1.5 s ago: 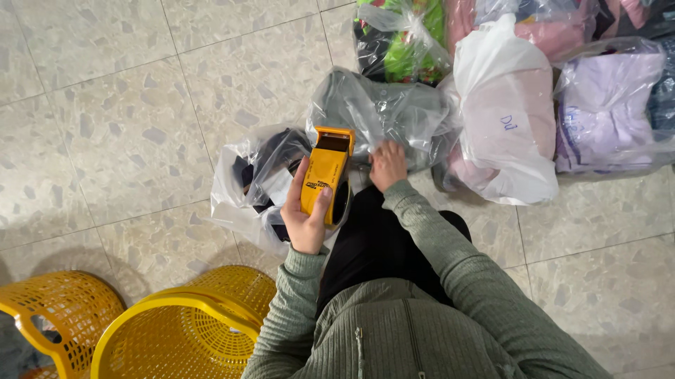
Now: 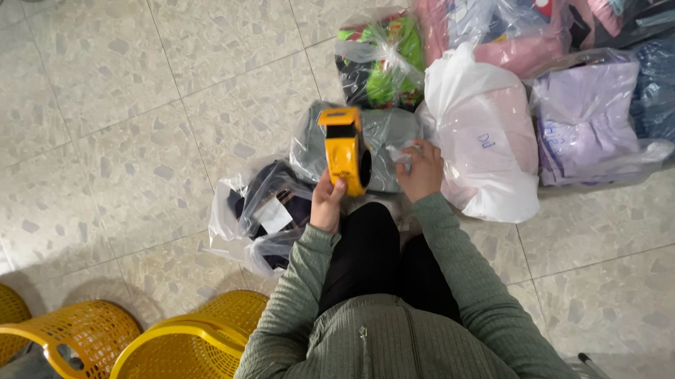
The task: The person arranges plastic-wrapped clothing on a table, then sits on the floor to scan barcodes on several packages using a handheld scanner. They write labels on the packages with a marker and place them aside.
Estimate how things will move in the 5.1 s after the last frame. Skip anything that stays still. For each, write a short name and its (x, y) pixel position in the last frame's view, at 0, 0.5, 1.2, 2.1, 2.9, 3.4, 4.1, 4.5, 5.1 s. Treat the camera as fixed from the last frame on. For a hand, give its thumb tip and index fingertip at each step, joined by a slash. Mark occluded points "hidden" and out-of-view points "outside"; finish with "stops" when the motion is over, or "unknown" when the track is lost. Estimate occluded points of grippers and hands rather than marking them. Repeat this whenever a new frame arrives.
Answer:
yellow tape dispenser: (345, 151) (325, 141) (353, 118) (268, 233) (172, 265) (191, 249) (212, 255) (207, 258) (231, 264)
clear bag of gray-green clothing: (369, 147) (384, 152) (391, 132) (296, 83) (278, 89) stops
clear bag of dark plaid clothing: (266, 216) (266, 216) (266, 216) (266, 216) (273, 219) (265, 200) (278, 194) (273, 190) (271, 198)
left hand: (342, 178)/(343, 160) (325, 167)/(324, 150) (368, 147)/(362, 136) (280, 263)/(279, 244) (185, 293)/(188, 276) (203, 277)/(205, 261) (219, 277)/(224, 263) (217, 285)/(221, 270) (241, 288)/(241, 273)
right hand: (401, 165)/(403, 152) (360, 176)/(373, 167) (366, 109)/(364, 119) (296, 24)/(289, 26) (322, 217)/(325, 219) (260, 144)/(251, 127) (304, 218)/(311, 199) (263, 243)/(254, 234) (286, 215)/(270, 208)

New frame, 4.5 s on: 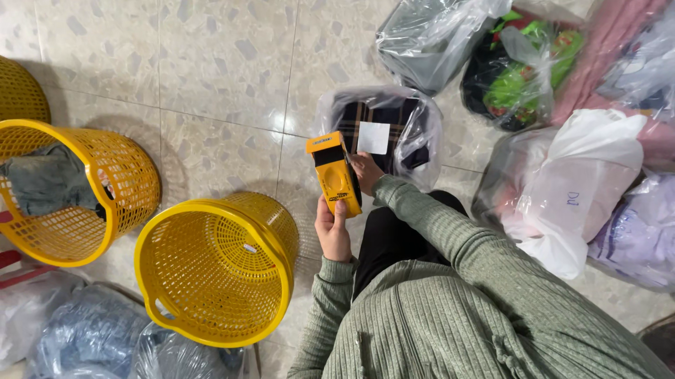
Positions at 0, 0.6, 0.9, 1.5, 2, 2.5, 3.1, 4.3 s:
yellow tape dispenser: (335, 175) (345, 188) (351, 210) (361, 231) (352, 194) (361, 172) (338, 169) (369, 181)
clear bag of dark plaid clothing: (380, 135) (364, 139) (364, 139) (364, 139) (361, 145) (397, 167) (388, 157) (389, 165)
white paper slip: (373, 138) (357, 144) (358, 167) (455, 156) (462, 149) stops
left hand: (339, 203)/(339, 190) (350, 213)/(346, 199) (359, 235)/(354, 220) (362, 256)/(360, 238) (352, 219)/(350, 203) (360, 194)/(358, 180) (339, 190)/(335, 176) (368, 204)/(362, 190)
right hand: (346, 176)/(339, 164) (366, 159)/(355, 146) (368, 171)/(363, 163) (429, 186)/(445, 163) (405, 165)/(400, 164) (450, 186)/(454, 181) (383, 189)/(382, 167) (383, 133)/(377, 130)

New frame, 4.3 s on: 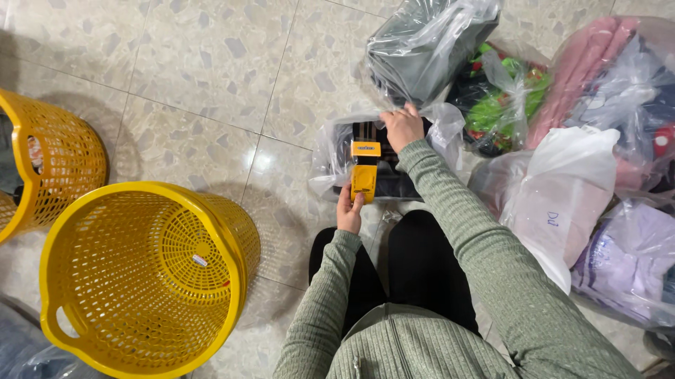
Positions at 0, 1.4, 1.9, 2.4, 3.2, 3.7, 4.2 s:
yellow tape dispenser: (364, 171) (370, 173) (378, 165) (367, 175) (378, 176) (393, 157) (393, 147)
left hand: (360, 195)/(355, 180) (366, 196)/(363, 182) (375, 186)/(373, 174) (363, 197)/(363, 186) (370, 198)/(367, 183) (383, 185)/(376, 166) (387, 170)/(381, 154)
right hand: (387, 118)/(381, 114) (394, 175)/(392, 170) (388, 184)/(387, 167) (400, 175)/(389, 147) (392, 150)/(384, 144) (385, 113)/(389, 125) (397, 116)/(394, 120)

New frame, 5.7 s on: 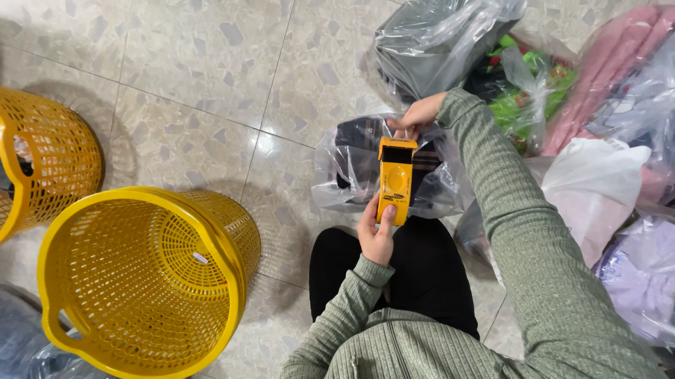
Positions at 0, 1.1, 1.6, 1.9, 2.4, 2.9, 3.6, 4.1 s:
yellow tape dispenser: (395, 181) (394, 172) (393, 163) (397, 184) (392, 244) (391, 243) (388, 231) (390, 246)
left hand: (390, 206)/(383, 189) (391, 187)/(391, 179) (388, 175)/(391, 169) (397, 199)/(393, 186) (394, 265)/(383, 246) (392, 263)/(383, 246) (391, 251)/(381, 235) (394, 260)/(383, 249)
right hand: (393, 126)/(399, 138) (399, 97)/(387, 86) (405, 222)/(399, 207) (404, 192)/(403, 184) (402, 178)/(402, 174) (407, 193)/(402, 177) (397, 207)/(406, 212) (382, 200)/(386, 208)

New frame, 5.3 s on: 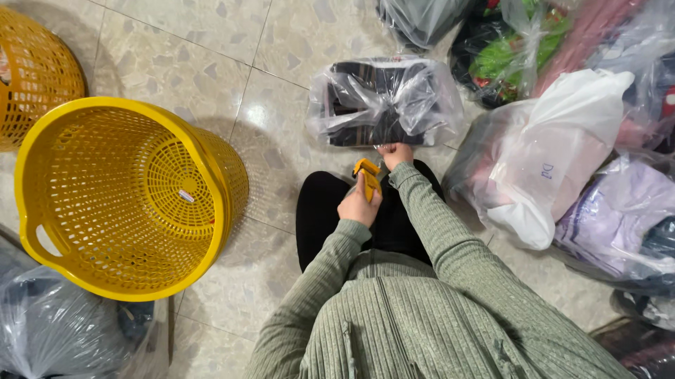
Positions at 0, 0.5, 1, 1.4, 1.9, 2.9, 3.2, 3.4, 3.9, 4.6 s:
yellow tape dispenser: (368, 179) (365, 191) (362, 189) (366, 185) (387, 152) (401, 110) (403, 111) (400, 112) (384, 128) (387, 118)
white paper slip: hidden hidden hidden (466, 104) (466, 104) (460, 107) (478, 130) (468, 151) (438, 154) (399, 159)
left hand: (378, 194)/(360, 173) (370, 202)/(351, 179) (364, 198)/(346, 175) (369, 195)/(353, 170) (391, 164)/(379, 137) (407, 120)/(392, 94) (410, 119)/(394, 94) (406, 125)/(390, 98) (388, 141)/(371, 115) (389, 132)/(374, 103)
right hand: (378, 149)/(385, 152) (377, 150)/(389, 157) (383, 155)/(384, 147) (380, 161)/(383, 143) (446, 151)/(439, 148) (460, 120)/(463, 123) (476, 140)/(479, 133) (461, 155)/(462, 160) (395, 154)/(397, 155) (394, 164)/(399, 161)

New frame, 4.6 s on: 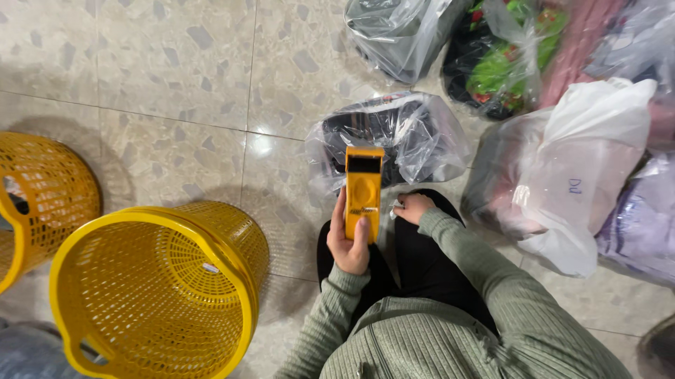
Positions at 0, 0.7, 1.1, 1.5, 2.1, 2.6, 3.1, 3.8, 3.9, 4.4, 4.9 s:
yellow tape dispenser: (364, 194) (381, 139) (381, 139) (381, 139) (381, 139) hidden hidden hidden hidden hidden hidden
white paper slip: (397, 207) (376, 218) (350, 206) (461, 137) (470, 68) outside outside hidden hidden hidden hidden
left hand: (364, 217)/(343, 189) (370, 208)/(366, 190) (356, 198)/(353, 191) (457, 130)/(453, 124) (447, 61)/(444, 55) outside/(655, 310) outside outside outside outside outside
right hand: (395, 209)/(400, 203) (376, 217)/(386, 208) (355, 202)/(366, 191) (444, 153)/(462, 142) (454, 125)/(467, 104) outside outside outside outside outside outside

